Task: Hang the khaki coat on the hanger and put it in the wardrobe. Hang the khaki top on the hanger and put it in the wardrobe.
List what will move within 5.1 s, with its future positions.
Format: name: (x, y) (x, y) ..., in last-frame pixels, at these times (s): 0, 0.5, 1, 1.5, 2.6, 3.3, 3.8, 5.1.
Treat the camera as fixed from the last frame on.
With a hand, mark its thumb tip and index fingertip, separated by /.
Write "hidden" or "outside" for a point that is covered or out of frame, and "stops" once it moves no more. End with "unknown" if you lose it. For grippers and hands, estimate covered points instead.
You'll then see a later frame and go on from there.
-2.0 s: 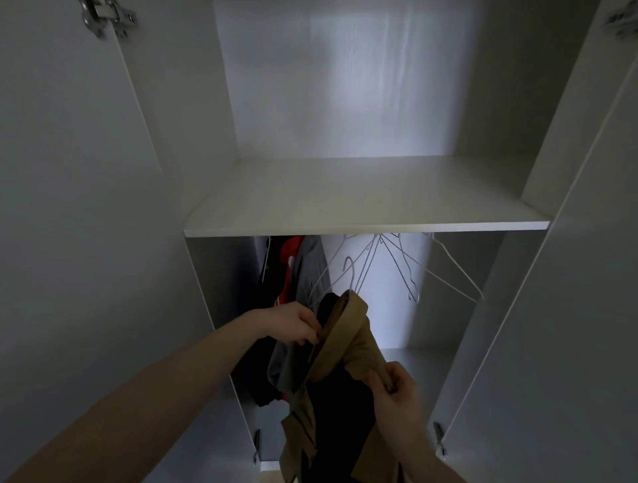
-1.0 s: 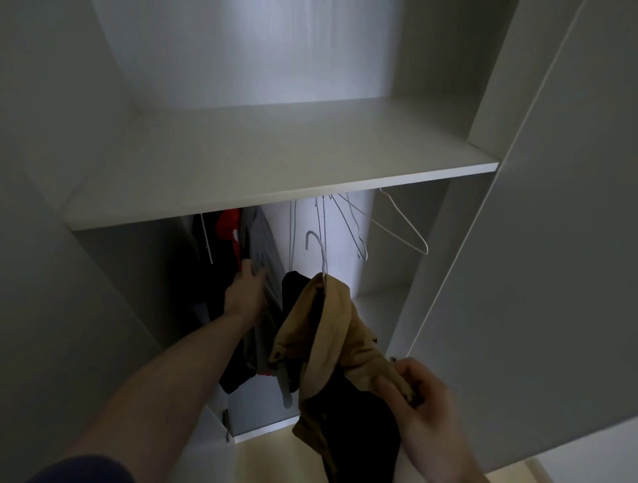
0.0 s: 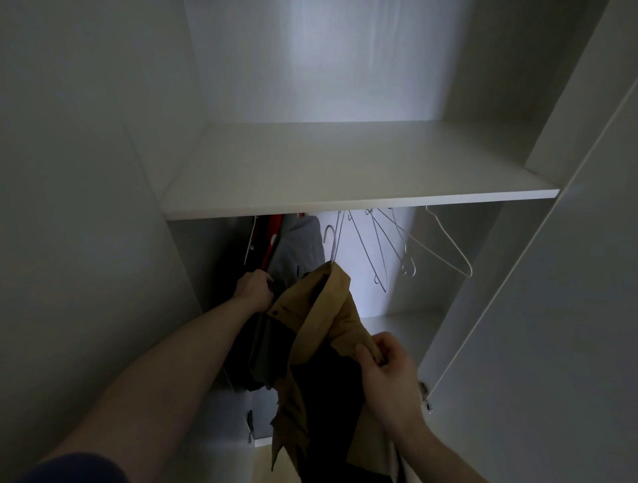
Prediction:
khaki and black coat: (329, 368) (351, 354) (340, 331) (323, 316) (310, 331) stops
white wire coat hanger: (332, 254) (354, 239) (330, 215) hidden hidden hidden hidden hidden
grey garment: (284, 284) (287, 303) (281, 316) (279, 321) (296, 286) (338, 278) (338, 278) hidden
white wire hanger: hidden hidden hidden hidden (358, 253) (355, 253) (370, 264) outside
left hand: (268, 291)/(270, 278) (267, 290)/(267, 276) (282, 288)/(288, 281) (282, 293)/(285, 283) (295, 302)/(291, 283) (306, 301)/(306, 287) (335, 315)/(338, 298) outside
right hand: (362, 345)/(361, 353) (373, 329)/(374, 331) (347, 280)/(346, 278) (325, 248)/(324, 245) (344, 260)/(357, 249) (358, 251)/(358, 260) (369, 273)/(374, 283) unknown

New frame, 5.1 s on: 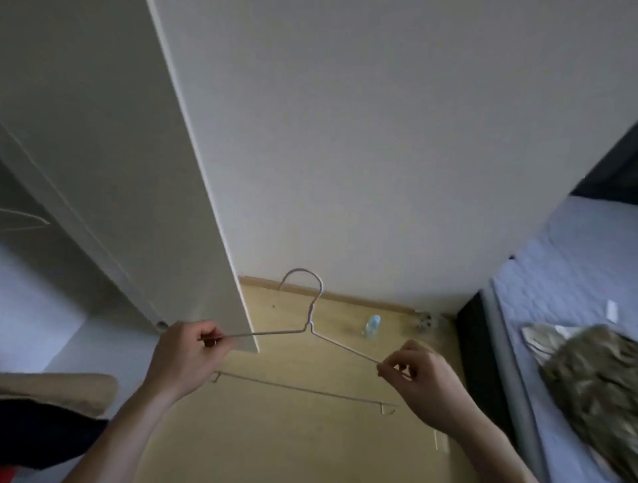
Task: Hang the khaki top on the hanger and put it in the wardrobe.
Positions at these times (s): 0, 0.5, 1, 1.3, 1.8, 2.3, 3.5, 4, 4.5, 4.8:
white wire hanger: (307, 359) (568, 420) outside outside outside outside outside outside outside (587, 286)
khaki zip top: (596, 388) (596, 388) (596, 388) (596, 388) (596, 388) (613, 392) (624, 425) (581, 414) (526, 388) (482, 395)
left hand: (235, 338)/(223, 347) (487, 369)/(475, 368) (622, 363)/(621, 337) outside (615, 394)/(608, 391) (613, 388)/(614, 386) outside outside/(589, 429) (542, 411)/(513, 400) (490, 393)/(482, 384)
right hand: (376, 366)/(382, 377) outside outside outside outside outside outside outside outside outside/(637, 355)

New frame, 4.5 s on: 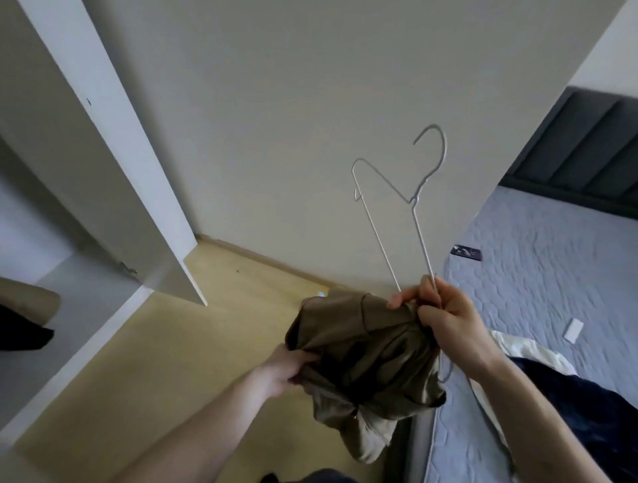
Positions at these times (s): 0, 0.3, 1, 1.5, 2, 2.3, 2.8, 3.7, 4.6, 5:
white wire hanger: (401, 239) (379, 249) (259, 324) (237, 308) (279, 289) (262, 279) (262, 257) (247, 226) (209, 189) (200, 239)
khaki zip top: (364, 359) (316, 356) (156, 356) (194, 330) (234, 318) (241, 295) (214, 305) (191, 304) (200, 295) (211, 326)
left hand: (323, 363)/(317, 355) (256, 329)/(264, 324) (153, 277)/(165, 258) (169, 246)/(184, 242) (236, 296)/(259, 242) (200, 224)/(234, 215) (192, 211)/(206, 215) (158, 188)/(175, 200) (127, 166)/(134, 180) (124, 218)/(119, 242)
right hand: (422, 321)/(435, 308) (407, 325)/(394, 317) (324, 317)/(312, 332) (290, 320)/(290, 327) (318, 313)/(314, 334) (311, 308)/(308, 329) (339, 302)/(353, 294) (224, 339)/(231, 342) (291, 303)/(290, 305) (348, 275)/(349, 268)

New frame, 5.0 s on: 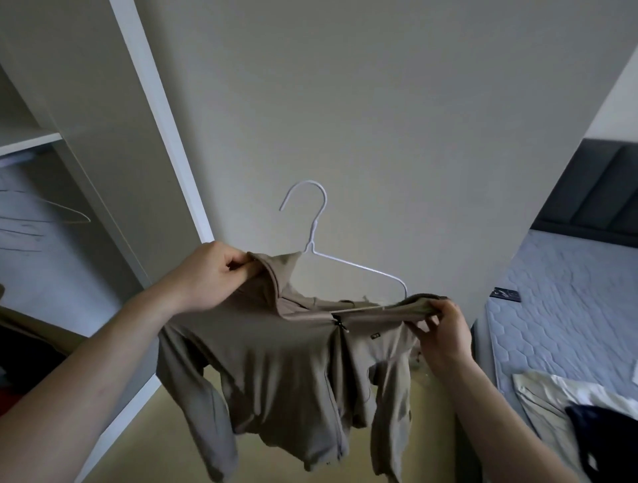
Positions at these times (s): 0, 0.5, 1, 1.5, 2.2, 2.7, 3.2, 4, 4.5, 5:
white wire hanger: (314, 277) (313, 257) (321, 270) (306, 239) (309, 230) (301, 225) (324, 235) (294, 228) (325, 244) (308, 244)
khaki zip top: (299, 364) (296, 349) (304, 356) (314, 348) (316, 351) (312, 351) (309, 356) (303, 355) (305, 358) (303, 352)
left hand: (260, 262)/(252, 282) (256, 253)/(247, 276) (266, 263)/(252, 286) (248, 245)/(232, 269) (248, 242)/(235, 271) (243, 239)/(235, 269) (264, 242)/(262, 263) (229, 242)/(238, 250) (261, 252)/(241, 274) (244, 250)/(222, 271)
right hand: (428, 307)/(429, 300) (437, 284)/(440, 279) (445, 276)/(454, 277) (448, 281)/(463, 286) (445, 302)/(458, 306) (446, 304)/(459, 309) (411, 278)/(412, 264) (428, 290)/(421, 299) (407, 263)/(399, 269) (452, 273)/(442, 282)

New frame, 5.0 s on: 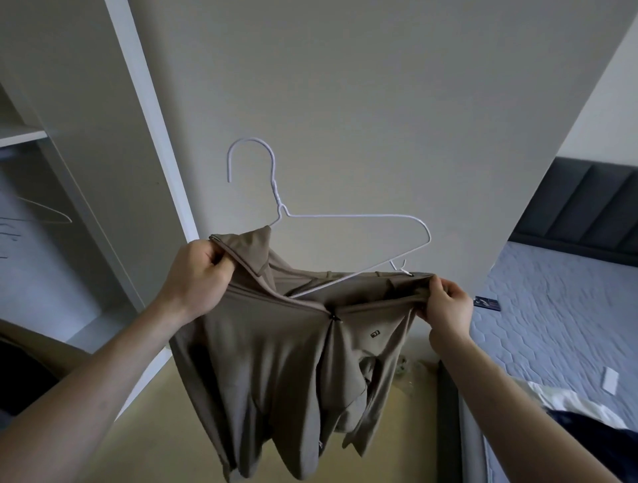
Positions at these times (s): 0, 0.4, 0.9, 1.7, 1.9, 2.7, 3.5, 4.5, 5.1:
white wire hanger: (297, 247) (296, 232) (300, 236) (307, 249) (315, 258) (322, 291) (294, 246) (129, 203) (33, 203)
khaki zip top: (289, 354) (283, 352) (286, 358) (298, 364) (298, 368) (300, 368) (295, 338) (175, 260) (79, 263)
left hand: (234, 251)/(212, 272) (235, 242)/(222, 266) (238, 247)/(222, 271) (245, 249)/(229, 270) (255, 255)/(244, 275) (258, 283)/(243, 297) (244, 256)/(239, 274) (107, 214)/(109, 228) (21, 237)/(21, 231)
right hand: (434, 279)/(424, 287) (397, 272)/(394, 273) (395, 263)/(398, 268) (425, 271)/(413, 277) (435, 262)/(422, 274) (416, 228)/(408, 242) (355, 229)/(346, 201) (184, 198)/(187, 210) (90, 217)/(95, 229)

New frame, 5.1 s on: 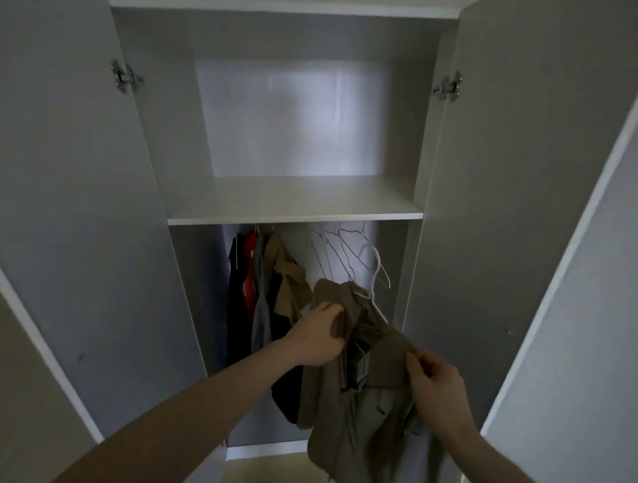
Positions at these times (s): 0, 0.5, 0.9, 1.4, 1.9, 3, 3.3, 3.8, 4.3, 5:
white wire hanger: (371, 309) (341, 289) (325, 266) (309, 248) (295, 238) (286, 243) hidden hidden hidden hidden
khaki zip top: (364, 393) (332, 353) (320, 334) (318, 308) (306, 305) stops
left hand: (342, 338)/(345, 330) (277, 273)/(289, 264) (264, 213)/(272, 204) (266, 208)/(264, 206) stops
right hand: (407, 355)/(402, 374) (358, 323)/(352, 335) (334, 296)/(326, 298) (316, 268)/(315, 276) (297, 255)/(291, 260) (284, 257)/(285, 266) (287, 264)/(291, 273) (326, 261)/(335, 252) (328, 268)/(325, 268) (334, 294)/(329, 297)

